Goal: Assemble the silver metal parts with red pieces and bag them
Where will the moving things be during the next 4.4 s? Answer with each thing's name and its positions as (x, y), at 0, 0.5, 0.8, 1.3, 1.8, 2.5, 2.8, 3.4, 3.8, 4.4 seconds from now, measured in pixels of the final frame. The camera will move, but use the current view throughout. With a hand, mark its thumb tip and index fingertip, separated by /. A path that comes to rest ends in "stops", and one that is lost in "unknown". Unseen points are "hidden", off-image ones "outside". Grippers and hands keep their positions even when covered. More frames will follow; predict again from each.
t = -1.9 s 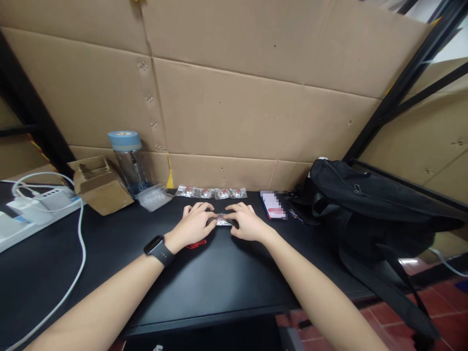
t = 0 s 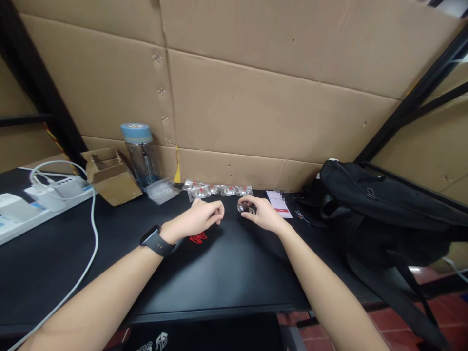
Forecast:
stack of silver metal discs: (248, 208) (246, 212) (246, 213) (244, 211) (244, 211) (243, 212) (241, 214) (243, 221) (244, 224) (247, 230)
silver metal disc: (241, 206) (230, 205) (229, 206) (229, 206) (229, 207) (230, 209) (229, 223) (234, 221) (235, 228) (240, 233)
small red piece: (219, 212) (224, 204) (226, 205) (225, 205) (225, 207) (224, 208) (225, 227) (227, 226) (222, 219) (221, 213)
left hand: (223, 216)/(221, 220) (226, 205)/(226, 206) (227, 205)/(228, 207) (226, 206)/(227, 206) (226, 206)/(227, 208) (228, 209)/(227, 210) (224, 207)/(226, 208) (228, 228)/(227, 226) (220, 217)/(218, 219) (222, 213)/(220, 214)
right hand: (243, 215)/(239, 205) (231, 217)/(231, 198) (227, 218)/(231, 198) (227, 218)/(235, 207) (227, 217)/(234, 209) (233, 214)/(231, 215) (234, 217)/(234, 219) (239, 229)/(231, 217) (241, 234)/(233, 222) (250, 241)/(234, 229)

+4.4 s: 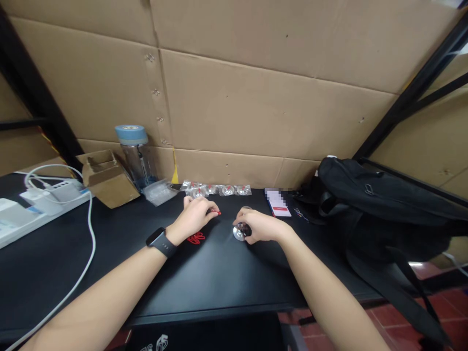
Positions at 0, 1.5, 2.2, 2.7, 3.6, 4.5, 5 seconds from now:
stack of silver metal discs: (245, 229) (246, 212) (241, 213) (242, 210) (244, 212) (246, 211) (247, 209)
silver metal disc: (238, 232) (231, 206) (226, 207) (226, 208) (229, 216) (231, 226) (231, 226)
small red piece: (219, 213) (226, 208) (224, 207) (224, 208) (224, 217) (232, 225) (232, 225)
left hand: (220, 212)/(218, 214) (226, 208)/(224, 209) (223, 208)/(225, 209) (224, 207)/(225, 209) (230, 224)/(232, 210) unknown
right hand: (248, 240)/(233, 229) (234, 217)/(230, 198) (226, 220)/(225, 199) (230, 211)/(230, 210) (232, 216)/(233, 219) (241, 214)/(238, 213) (244, 212)/(241, 210)

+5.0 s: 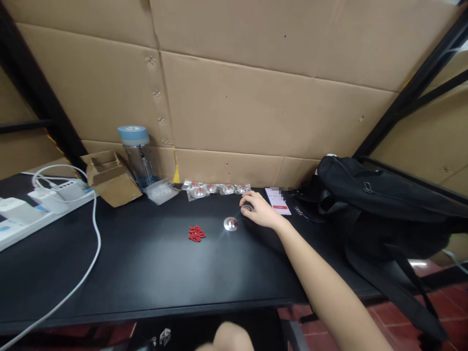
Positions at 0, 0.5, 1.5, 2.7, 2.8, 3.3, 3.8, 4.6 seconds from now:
silver metal disc: hidden hidden (246, 211) (225, 203) (225, 203) (226, 204) (225, 210) (219, 216)
small red piece: hidden hidden (200, 227) (222, 203) (222, 202) (224, 205) (224, 210) (217, 215)
right hand: (244, 211)/(241, 208) (246, 210)/(242, 206) (249, 216)/(245, 209) (226, 216)/(232, 204) (225, 216)/(232, 204) (229, 208)/(229, 207) (231, 214)/(231, 215) (234, 226)/(230, 223)

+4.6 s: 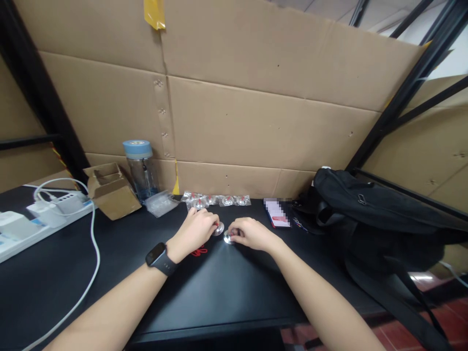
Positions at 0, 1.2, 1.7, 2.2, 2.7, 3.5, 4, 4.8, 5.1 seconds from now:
silver metal disc: (229, 237) (227, 220) (226, 222) (231, 217) (233, 214) (243, 207) (242, 212) (239, 229) (236, 231)
silver metal disc: (219, 228) (224, 220) (224, 222) (229, 217) (231, 214) (241, 207) (241, 212) (238, 229) (236, 231)
small clear plastic bag: hidden hidden hidden hidden (167, 203) (218, 216) (221, 219) stops
small red piece: (232, 235) (233, 217) (231, 222) (237, 218) (238, 215) (248, 208) hidden hidden hidden
small red piece: (216, 227) (220, 219) (220, 222) (224, 217) (226, 214) (236, 207) (244, 210) (241, 227) (238, 227)
left hand: (216, 224)/(216, 229) (224, 219)/(224, 221) (222, 221)/(224, 223) (171, 201)/(171, 195) (160, 194)/(160, 196) (216, 224)/(220, 216) (219, 235)/(224, 233) (220, 239)/(233, 233) (221, 240)/(234, 237)
right hand: (234, 239)/(230, 236) (228, 220)/(230, 221) (226, 226)/(225, 214) (229, 222)/(230, 210) (232, 221)/(232, 208) (240, 213)/(240, 201) (242, 222)/(239, 212) (244, 237)/(245, 236) (237, 238)/(237, 232)

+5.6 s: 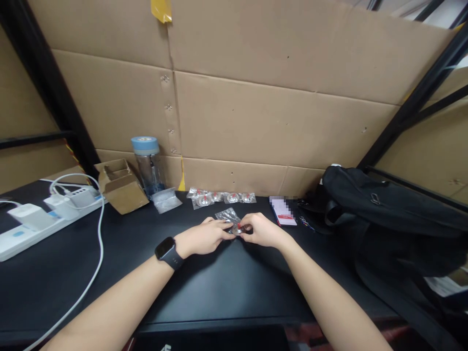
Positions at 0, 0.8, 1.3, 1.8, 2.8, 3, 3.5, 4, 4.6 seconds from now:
stack of silver metal discs: (248, 229) (244, 223) (244, 219) (249, 218) hidden hidden hidden (253, 221) (256, 220)
silver metal disc: (237, 229) (233, 224) (231, 221) (230, 218) (229, 222) (230, 220) (227, 209) (222, 201) (222, 201)
silver metal disc: (235, 229) (233, 224) (230, 221) (228, 218) (228, 222) (229, 220) (227, 209) hidden hidden
small clear plastic bag: (229, 220) (228, 221) (230, 228) (230, 216) (230, 222) (230, 220) (224, 209) (219, 201) (219, 201)
small red piece: (240, 226) (234, 223) hidden hidden hidden hidden (227, 208) hidden hidden
left hand: (221, 238)/(238, 240) (221, 237)/(239, 240) (218, 237)/(231, 231) (222, 221)/(219, 223) (226, 226)/(228, 223) (224, 223)/(225, 222) (211, 217)/(212, 213) (206, 235)/(212, 239) (214, 239)/(216, 237)
right hand: (241, 235)/(238, 232) (237, 226)/(239, 225) (237, 222)/(235, 218) (237, 221)/(237, 222) (235, 224)/(229, 222) (236, 218)/(230, 218) (231, 212)/(229, 207) (244, 219)/(239, 207) (254, 225)/(247, 215)

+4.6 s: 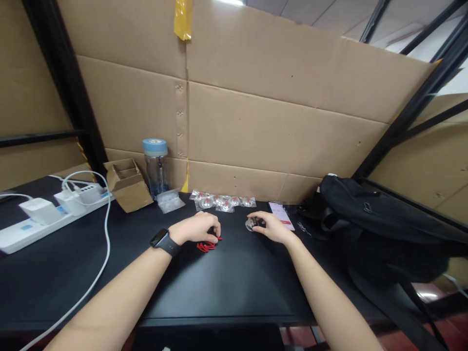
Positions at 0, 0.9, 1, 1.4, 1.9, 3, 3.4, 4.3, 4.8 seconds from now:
stack of silver metal discs: (257, 223) (251, 225) (251, 224) (250, 225) (249, 226) (251, 228) (250, 231) (253, 226) (254, 224)
silver metal disc: (250, 224) (250, 215) (247, 215) (237, 218) (236, 219) (237, 230) (238, 240) stops
small red piece: (219, 238) (228, 223) (227, 219) (233, 218) (234, 218) (240, 230) (238, 237) stops
small red piece: hidden hidden hidden hidden hidden hidden hidden (213, 244) (219, 231)
left hand: (216, 240)/(218, 239) (227, 223)/(229, 221) (227, 220)/(229, 221) (234, 219)/(234, 221) (234, 219)/(235, 221) (232, 221)/(233, 219) (239, 240)/(241, 237) (216, 243)/(212, 243) (220, 231)/(217, 232)
right hand: (254, 229)/(248, 218) (253, 224)/(249, 212) (250, 225)/(246, 213) (238, 228)/(240, 214) (237, 229)/(240, 220) (242, 231)/(243, 233) (242, 235)/(243, 237) (254, 231)/(249, 224) (254, 229)/(250, 222)

